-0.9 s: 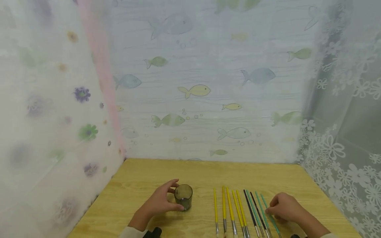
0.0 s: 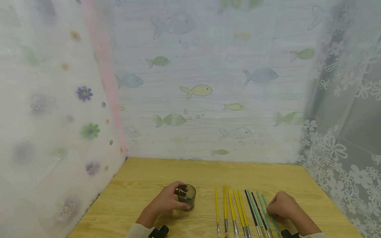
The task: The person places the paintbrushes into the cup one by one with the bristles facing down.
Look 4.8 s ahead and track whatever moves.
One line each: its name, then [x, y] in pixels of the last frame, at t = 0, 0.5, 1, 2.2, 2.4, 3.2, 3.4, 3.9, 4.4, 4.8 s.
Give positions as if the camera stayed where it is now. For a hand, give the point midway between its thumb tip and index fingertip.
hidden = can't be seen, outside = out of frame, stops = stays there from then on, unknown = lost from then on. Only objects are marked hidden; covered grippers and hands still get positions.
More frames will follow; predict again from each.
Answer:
thin teal paintbrush: [271, 216] [271, 204] [254, 182] [218, 168] [213, 171] [200, 182] [199, 184] stops
right hand: [269, 213] [264, 193] [252, 173] [219, 164] [214, 167] [201, 176] [200, 177] [198, 180] stops

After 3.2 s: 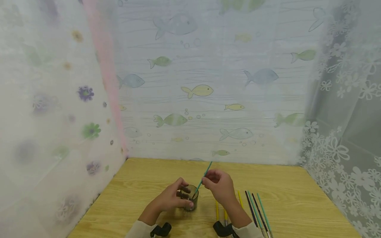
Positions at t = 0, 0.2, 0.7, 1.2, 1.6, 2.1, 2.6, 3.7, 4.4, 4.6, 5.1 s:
thin teal paintbrush: [201, 183] [199, 184] [198, 186] [198, 186] [198, 185] [194, 182] stops
right hand: [201, 177] [200, 178] [198, 181] [198, 182] [198, 181] [199, 181] [202, 180] [231, 188] [254, 193] [258, 196] [262, 202]

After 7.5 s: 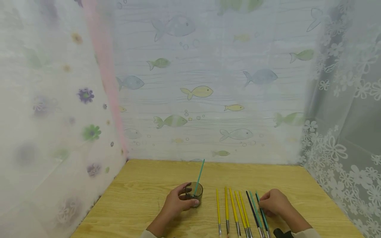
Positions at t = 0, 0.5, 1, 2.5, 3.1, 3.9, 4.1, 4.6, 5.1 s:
thin teal paintbrush: [263, 214] [263, 210] [259, 202] [232, 172] [219, 171] [207, 179] [205, 181] [203, 184] [203, 185]
right hand: [258, 204] [256, 195] [252, 185] [234, 161] [221, 164] [210, 171] [208, 173] [204, 178] [204, 178]

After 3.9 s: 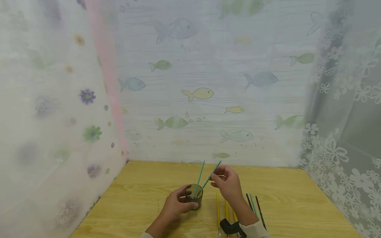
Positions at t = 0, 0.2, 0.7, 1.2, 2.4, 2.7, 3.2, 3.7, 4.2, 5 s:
right hand: [210, 173] [208, 175] [204, 180] [204, 180] [207, 178] [209, 177] [214, 181] [225, 185] [237, 189] [253, 199]

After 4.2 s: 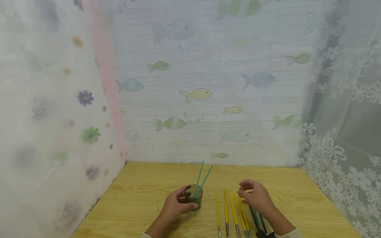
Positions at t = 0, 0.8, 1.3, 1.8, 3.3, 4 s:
dark maroon paintbrush: [262, 220] [262, 220] [262, 220] [262, 220] [271, 213] [263, 204]
right hand: [236, 188] [253, 199] [259, 204] [257, 206] [262, 205] [257, 191]

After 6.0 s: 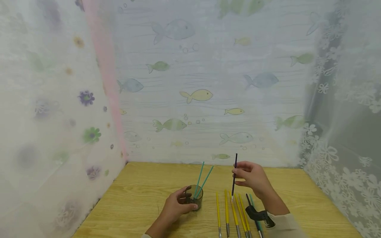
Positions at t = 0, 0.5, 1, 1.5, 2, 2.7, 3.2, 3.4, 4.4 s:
dark maroon paintbrush: [234, 179] [221, 176] [214, 172] [207, 177] [204, 180] [202, 184] stops
right hand: [232, 168] [221, 166] [216, 164] [209, 168] [206, 172] [203, 176] [202, 178] [202, 178] [205, 179]

